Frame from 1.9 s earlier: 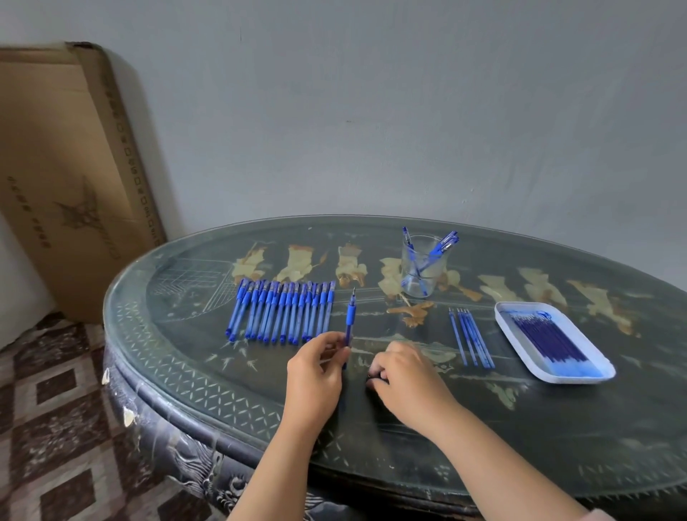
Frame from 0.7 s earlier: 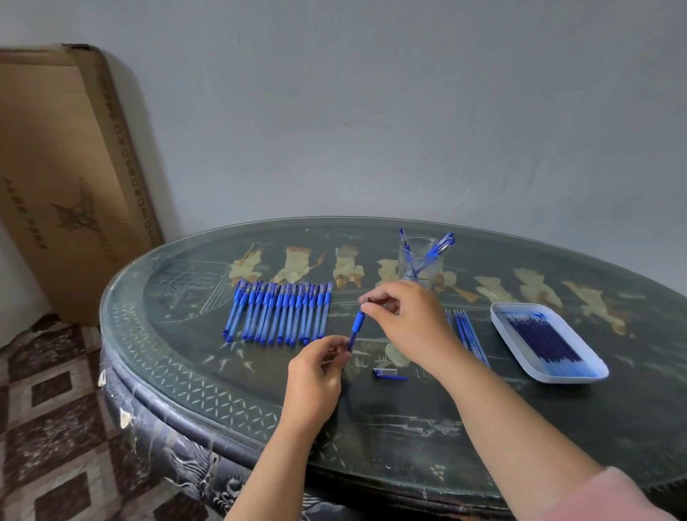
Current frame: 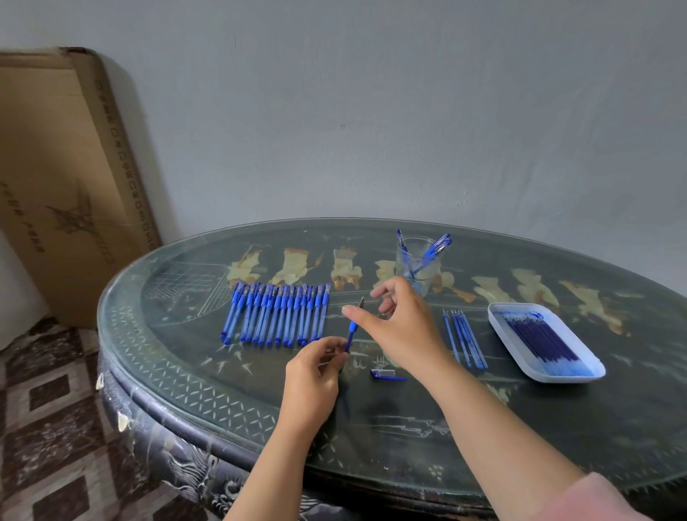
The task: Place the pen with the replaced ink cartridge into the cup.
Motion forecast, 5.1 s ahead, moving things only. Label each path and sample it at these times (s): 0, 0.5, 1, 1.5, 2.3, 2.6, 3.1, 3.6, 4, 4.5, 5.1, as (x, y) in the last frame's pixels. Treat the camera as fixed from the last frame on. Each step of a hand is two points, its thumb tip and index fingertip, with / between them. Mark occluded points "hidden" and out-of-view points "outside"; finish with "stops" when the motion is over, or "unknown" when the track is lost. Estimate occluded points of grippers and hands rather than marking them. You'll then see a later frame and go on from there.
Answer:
blue gel pen: (350, 338) (351, 338) (351, 338) (341, 333) (349, 334) (349, 331) (349, 332) (446, 239) (424, 255) stops
clear and blue pen cap: (388, 375) (388, 375) (388, 375) (378, 373) (358, 282) (354, 294) (352, 296) (478, 218) (442, 231) (441, 240) (441, 240)
small metal pen tip cone: (362, 303) (363, 305) (362, 306) (344, 298) (357, 302) hidden hidden hidden hidden hidden hidden
left hand: (342, 359)/(347, 346) (340, 359)/(347, 347) (340, 360)/(348, 349) (337, 355)/(343, 345) (341, 358)/(347, 348) (340, 358)/(347, 347) (341, 359)/(346, 348) (237, 311)/(240, 301) (211, 306)/(211, 304) stops
right hand: (349, 307)/(368, 298) (352, 307)/(361, 310) (353, 308)/(373, 320) (380, 380)/(373, 372) (354, 287)/(355, 277) (351, 300)/(350, 291) (348, 305)/(349, 300) (470, 221)/(478, 222) (437, 233)/(441, 236) (401, 266)/(411, 257) (321, 313)/(331, 324)

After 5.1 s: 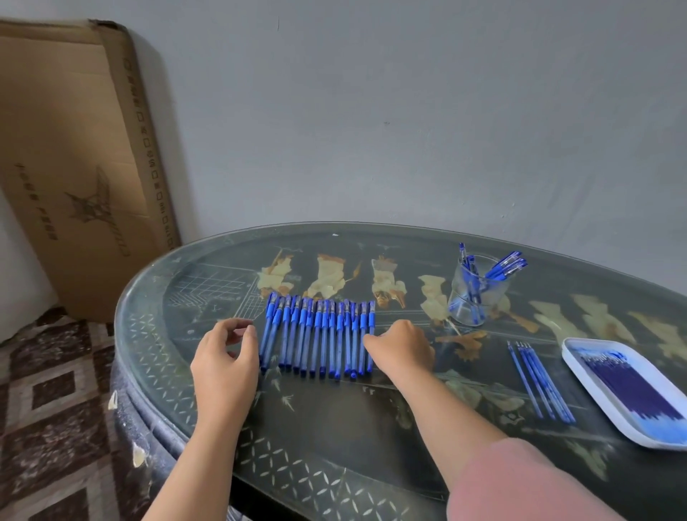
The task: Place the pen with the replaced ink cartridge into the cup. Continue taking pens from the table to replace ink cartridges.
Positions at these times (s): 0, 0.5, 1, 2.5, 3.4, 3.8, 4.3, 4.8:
blue gel pen: (371, 335) (398, 321) (505, 421) (524, 468) (519, 462) (530, 445) (525, 451) (528, 453)
clear and blue pen cap: (372, 307) (388, 296) (450, 397) (469, 454) (459, 445) (450, 424) (467, 447) (467, 447)
small metal pen tip cone: hidden hidden hidden hidden hidden (478, 425) (471, 435) (479, 439)
left hand: (248, 328)/(252, 326) (243, 328)/(248, 327) (454, 429)/(457, 383) (480, 453)/(481, 464) (470, 445)/(474, 451) (445, 423)/(447, 424) (482, 460)/(486, 439) (504, 462)/(492, 442)
right hand: (369, 337)/(382, 352) (395, 329)/(399, 346) (527, 442)/(524, 442) (513, 464)/(500, 459) (519, 464)/(501, 458) (531, 456)/(513, 442) (512, 457)/(502, 446) (513, 456)/(507, 446)

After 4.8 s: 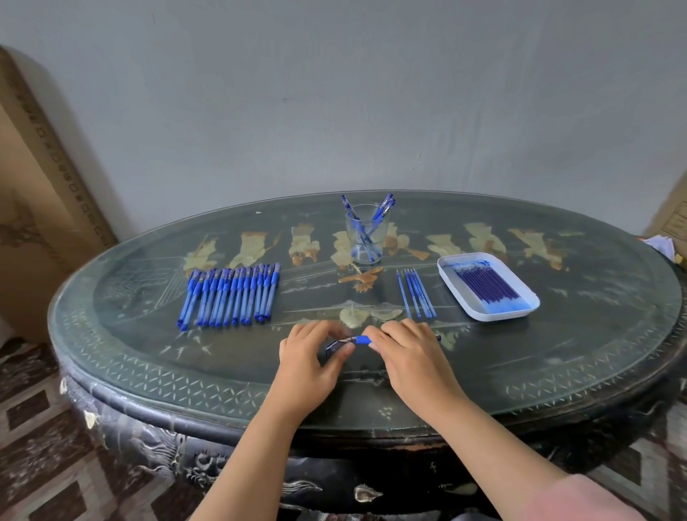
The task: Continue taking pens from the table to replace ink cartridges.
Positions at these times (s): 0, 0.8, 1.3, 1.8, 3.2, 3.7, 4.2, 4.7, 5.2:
blue gel pen: (383, 341) (382, 340) (386, 336) (384, 333) (375, 292) (292, 281) (301, 289) stops
small metal pen tip cone: (348, 339) (347, 339) (318, 328) (314, 346) hidden (320, 345) stops
pale blue ink cartridge: hidden hidden (346, 334) (344, 331) (353, 332) (427, 261) (399, 292) stops
left hand: (354, 347)/(351, 337) (343, 339)/(343, 342) (314, 324)/(314, 329) (316, 352)/(323, 345) (357, 350)/(356, 336) (303, 295)/(295, 289) (308, 304)/(301, 297) stops
right hand: (378, 347)/(370, 340) (377, 345)/(368, 340) (383, 341)/(368, 336) (383, 344)/(370, 327) (405, 227)/(395, 230) (432, 249)/(436, 238) (393, 283)/(405, 281) (400, 285)/(405, 278) (488, 287)/(486, 292)

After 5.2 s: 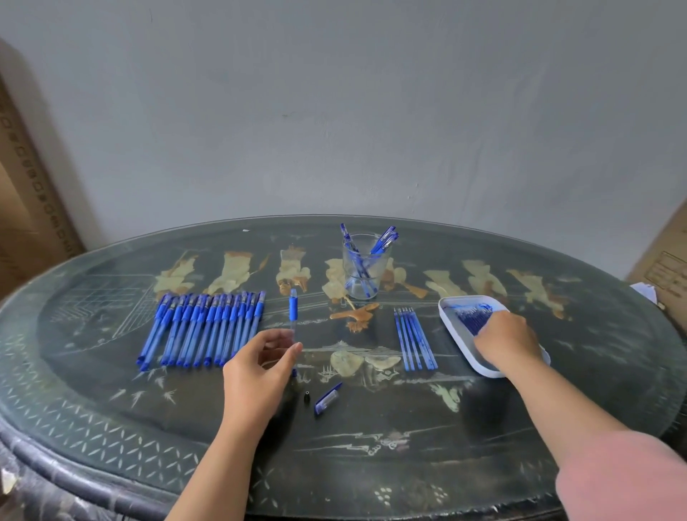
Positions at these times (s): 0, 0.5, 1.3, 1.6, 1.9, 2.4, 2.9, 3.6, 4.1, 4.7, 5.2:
blue gel pen: (293, 329) (290, 333) (282, 358) (281, 356) (279, 356) (281, 357) (286, 357) (286, 359) (285, 355) stops
small metal pen tip cone: (307, 397) (307, 397) (307, 397) (307, 397) (307, 397) (311, 332) (286, 320) (287, 326) (286, 320) (288, 322) (287, 316)
dark blue ink cartridge: hidden (466, 300) (301, 272) (278, 282) (280, 315) (286, 315) hidden hidden hidden hidden hidden
left hand: (300, 349)/(295, 339) (295, 349)/(291, 336) (282, 378)/(285, 365) (284, 376)/(284, 362) (282, 376)/(279, 361) (283, 376)/(282, 361) (286, 377)/(286, 362) stops
right hand: (494, 337)/(491, 342) (482, 312)/(476, 311) (297, 287)/(288, 280) (278, 303)/(270, 302) (288, 346)/(287, 337) (310, 332)/(305, 332) (292, 311)/(271, 301) (271, 324)/(293, 320) (284, 323)/(286, 305) (285, 319)/(280, 318) (319, 359)/(337, 362)

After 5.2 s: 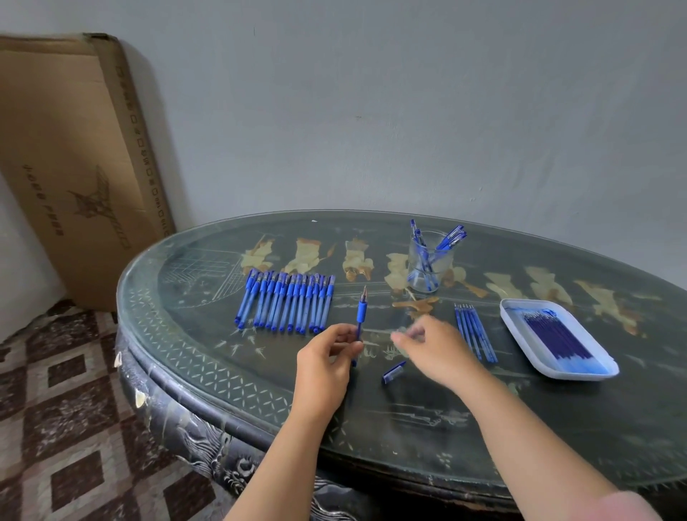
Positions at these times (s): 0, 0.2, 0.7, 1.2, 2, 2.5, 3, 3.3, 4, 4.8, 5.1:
blue gel pen: (359, 328) (358, 328) (364, 330) (363, 330) (363, 329) (364, 329) (444, 228) (460, 209) (435, 248) stops
clear and blue pen cap: (394, 372) (394, 367) (405, 268) (390, 262) (371, 290) (373, 293) (478, 206) (486, 192) (453, 231) stops
blue gel pen: (327, 303) (327, 303) (327, 303) (327, 303) (327, 303) (327, 303) (327, 303) (327, 303) (327, 303) (328, 300) (341, 298)
left hand: (359, 349)/(360, 338) (362, 349)/(359, 336) (366, 351)/(363, 339) (367, 351)/(363, 338) (367, 350)/(364, 337) (366, 350)/(363, 337) (272, 295)/(274, 289) (255, 297)/(257, 292) stops
right hand: (389, 335)/(403, 341) (379, 370)/(406, 369) (401, 268)/(417, 251) (395, 268)/(400, 266) (370, 296)/(366, 289) (366, 304)/(366, 288) (467, 214)/(482, 201) (478, 200)/(486, 188) (449, 240)/(462, 229) (331, 308)/(335, 306) (348, 305)/(351, 303)

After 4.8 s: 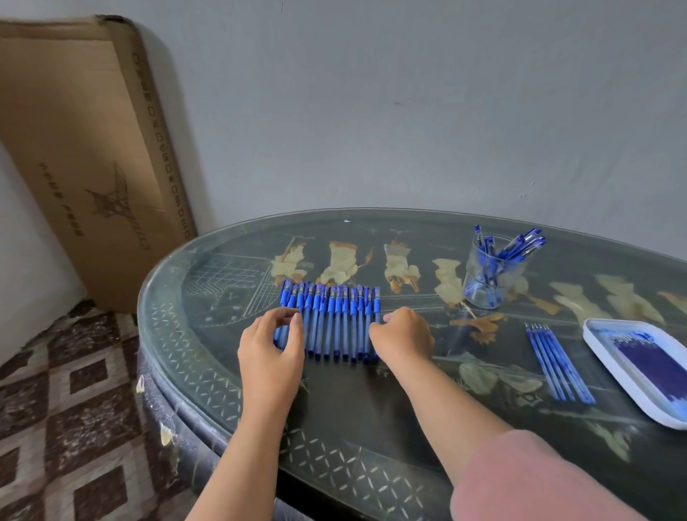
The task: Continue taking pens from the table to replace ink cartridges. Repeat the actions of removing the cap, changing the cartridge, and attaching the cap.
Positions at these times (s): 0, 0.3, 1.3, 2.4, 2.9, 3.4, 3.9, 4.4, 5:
blue gel pen: (378, 319) (392, 317) (540, 442) (556, 429) (557, 440) (556, 437) (554, 439) (553, 435) (559, 430)
clear and blue pen cap: (377, 293) (381, 293) (492, 429) (477, 415) (488, 421) (501, 429) stops
small metal pen tip cone: hidden hidden hidden (502, 414) (502, 424) (500, 419) (503, 423) (491, 417) (445, 389)
left hand: (295, 319)/(299, 314) (293, 319)/(298, 314) (498, 439)/(504, 429) (484, 425)/(487, 399) (503, 417)/(493, 437) (527, 440)/(508, 406) (516, 421)/(498, 431) (491, 408)/(492, 437) (447, 386)/(443, 392)
right hand: (381, 328)/(383, 325) (400, 325)/(403, 321) (525, 442)/(510, 433) (542, 436)/(530, 425) (537, 439)/(520, 430) (537, 437)/(517, 423) (533, 439)/(516, 426) (530, 436)/(522, 424) (551, 450)/(522, 405)

